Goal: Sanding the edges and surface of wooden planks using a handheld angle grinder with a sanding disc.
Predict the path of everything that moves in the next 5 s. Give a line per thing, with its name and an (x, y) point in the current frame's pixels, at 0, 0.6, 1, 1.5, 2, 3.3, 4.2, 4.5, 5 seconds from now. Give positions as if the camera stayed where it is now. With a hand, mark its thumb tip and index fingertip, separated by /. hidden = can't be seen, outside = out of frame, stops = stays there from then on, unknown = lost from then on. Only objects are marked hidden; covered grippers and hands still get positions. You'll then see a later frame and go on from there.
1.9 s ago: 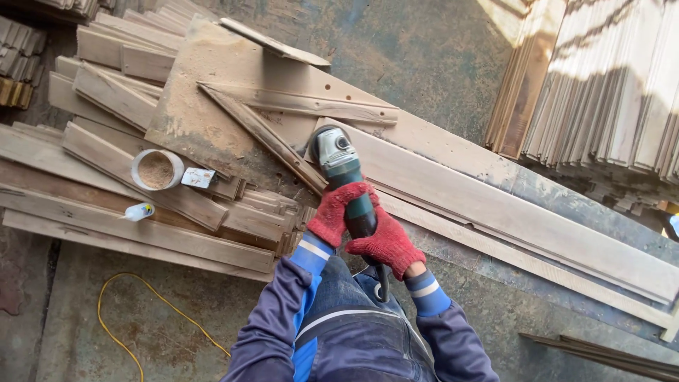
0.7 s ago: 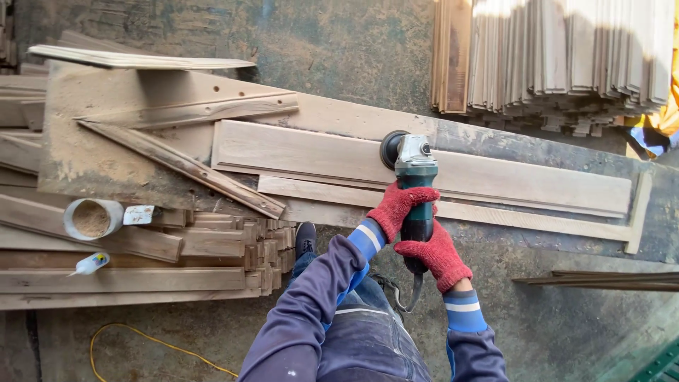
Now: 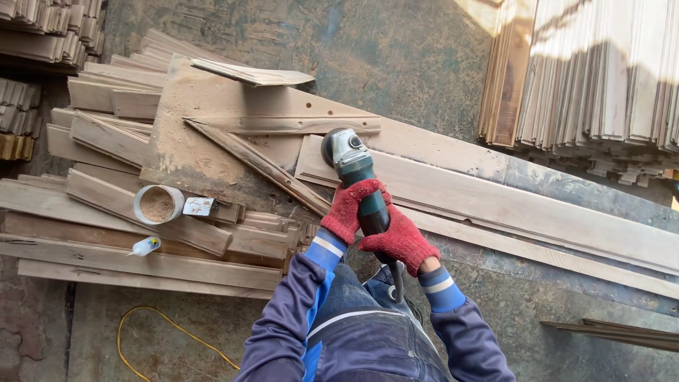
teal angle grinder with sanding disc: (360, 183) (370, 188) (351, 179) (481, 222) (433, 214) (480, 242) (390, 198) (342, 178) (359, 184)
left hand: (383, 182)/(375, 175) (392, 191)/(382, 183) (377, 180)/(368, 173) (501, 231)/(486, 218) (457, 224)/(445, 213) (499, 256)/(487, 242) (416, 205)/(405, 197) (363, 176)/(356, 172) (377, 181)/(366, 176)
right hand: (352, 250)/(372, 223) (351, 254)/(375, 231) (338, 248)/(362, 222) (440, 269)/(459, 264) (400, 273)/(425, 259) (437, 292)/(459, 285) (370, 256)/(396, 239) (332, 240)/(357, 215) (343, 244)/(367, 221)

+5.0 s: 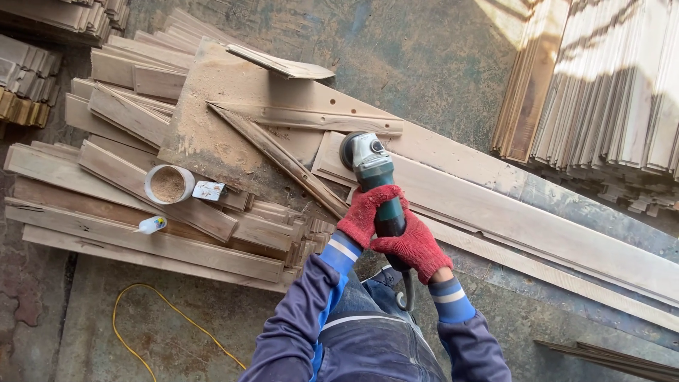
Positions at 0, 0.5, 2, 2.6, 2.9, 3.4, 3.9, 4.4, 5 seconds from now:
teal angle grinder with sanding disc: (380, 188) (420, 200) (359, 174) (485, 243) (448, 230) (352, 192) (395, 203) (353, 197) (373, 195)
left hand: (399, 187)/(386, 180) (442, 203)/(430, 194) (381, 169)/(370, 166) (504, 257)/(498, 245) (470, 244)/(463, 229) (375, 189)/(364, 185) (417, 211)/(404, 202) (377, 195)/(367, 189) (396, 199)/(385, 190)
right hand: (360, 248)/(384, 226) (397, 260)/(419, 243) (354, 237)/(374, 210) (464, 295)/(471, 281) (435, 288)/(445, 267) (350, 254)/(368, 224) (380, 269)/(401, 243) (352, 263)/(370, 228) (369, 261)/(387, 234)

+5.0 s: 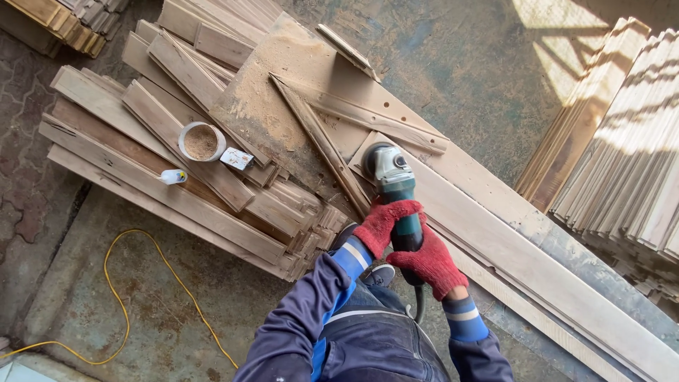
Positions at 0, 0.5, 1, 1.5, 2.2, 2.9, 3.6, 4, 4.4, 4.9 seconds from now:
teal angle grinder with sanding disc: (400, 199) (398, 204) (442, 226) (391, 203) (410, 197) (414, 228) (462, 266) (392, 206) (434, 231) (536, 311)
left hand: (422, 209)/(412, 198) (416, 215)/(418, 210) (455, 235)/(451, 222) (418, 215)/(410, 206) (432, 209)/(414, 200) (430, 239)/(428, 225) (483, 290)/(474, 271) (412, 220)/(408, 217) (449, 242)/(445, 233) (554, 330)/(537, 310)
right hand: (381, 262)/(403, 241) (395, 264)/(403, 235) (420, 282)/(431, 261) (376, 262)/(396, 239) (382, 251)/(407, 236) (385, 280)/(408, 256) (417, 297)/(439, 292) (368, 255)/(392, 238) (406, 282)/(422, 257) (496, 330)/(504, 323)

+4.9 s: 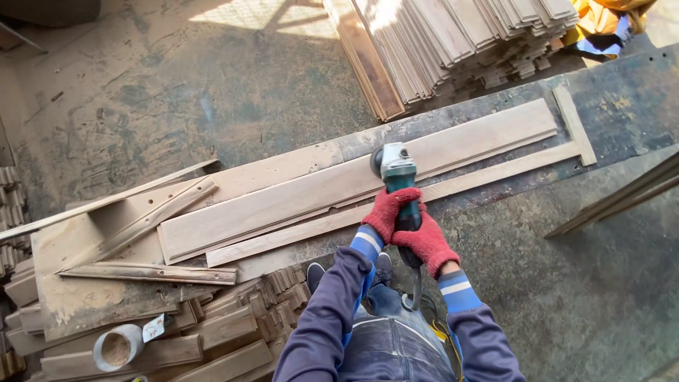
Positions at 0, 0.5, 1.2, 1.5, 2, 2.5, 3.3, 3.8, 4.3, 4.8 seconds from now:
teal angle grinder with sanding disc: (400, 191) (364, 193) (351, 193) (345, 196) (371, 191) (309, 206) (323, 197) (385, 186) (334, 195) (399, 185)
left hand: (419, 191)/(407, 187) (388, 187)/(376, 188) (376, 191)/(363, 189) (373, 206)/(359, 200) (399, 211)/(382, 198) (336, 209)/(324, 207) (352, 201)/(337, 198) (411, 198)/(390, 188) (360, 199)/(344, 195) (424, 201)/(405, 190)
right hand: (385, 238)/(401, 221) (367, 246)/(379, 213) (349, 244)/(365, 216) (342, 251)/(356, 220) (363, 241)/(376, 223) (315, 259)/(328, 229) (330, 247)/(343, 222) (374, 235)/(389, 219) (340, 247)/(350, 219) (387, 233)/(403, 219)

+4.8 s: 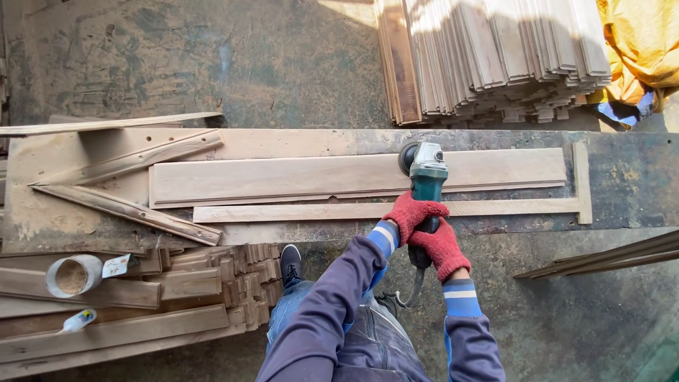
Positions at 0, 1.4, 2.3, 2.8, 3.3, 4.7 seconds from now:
teal angle grinder with sanding disc: (426, 192) (407, 212) (427, 212) (383, 202) (268, 212) (221, 219)
left hand: (450, 215)/(431, 198) (435, 237)/(413, 219) (449, 234)/(432, 218) (404, 221)/(390, 209) (289, 221)/(284, 215) (244, 215)/(243, 215)
right hand: (403, 237)/(420, 227) (387, 260)/(406, 248) (401, 260)/(418, 248) (369, 255)/(389, 240) (266, 270)/(291, 243) (222, 274)/(243, 239)

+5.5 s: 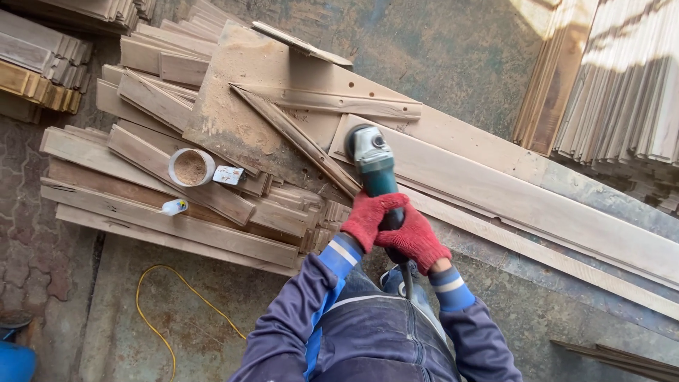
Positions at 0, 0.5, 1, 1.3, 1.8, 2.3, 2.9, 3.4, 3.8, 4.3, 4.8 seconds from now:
teal angle grinder with sanding disc: (379, 179) (383, 189) (388, 193) (374, 178) (402, 194) (395, 187) (384, 176) (475, 213) (598, 336) outside outside
long pale grooved wooden plank: (517, 204) (517, 204) (517, 204) (517, 204) (517, 204) (517, 204) (517, 204) (517, 204) (517, 204) (552, 203) (587, 192)
left hand: (409, 202)/(393, 190) (412, 206)/(390, 197) (413, 209)/(394, 198) (404, 194)/(387, 186) (431, 216)/(413, 203) (423, 205)/(405, 196) (417, 194)/(400, 182) (488, 233)/(465, 217) (608, 365)/(586, 326) (558, 235)/(602, 184) (602, 196)/(599, 180)
right hand: (367, 240)/(389, 215) (366, 248)/(390, 223) (370, 251)/(394, 227) (362, 239)/(385, 213) (384, 251)/(408, 230) (379, 247)/(402, 221) (370, 232)/(392, 209) (454, 262)/(470, 243) (530, 331)/(541, 329) outside outside

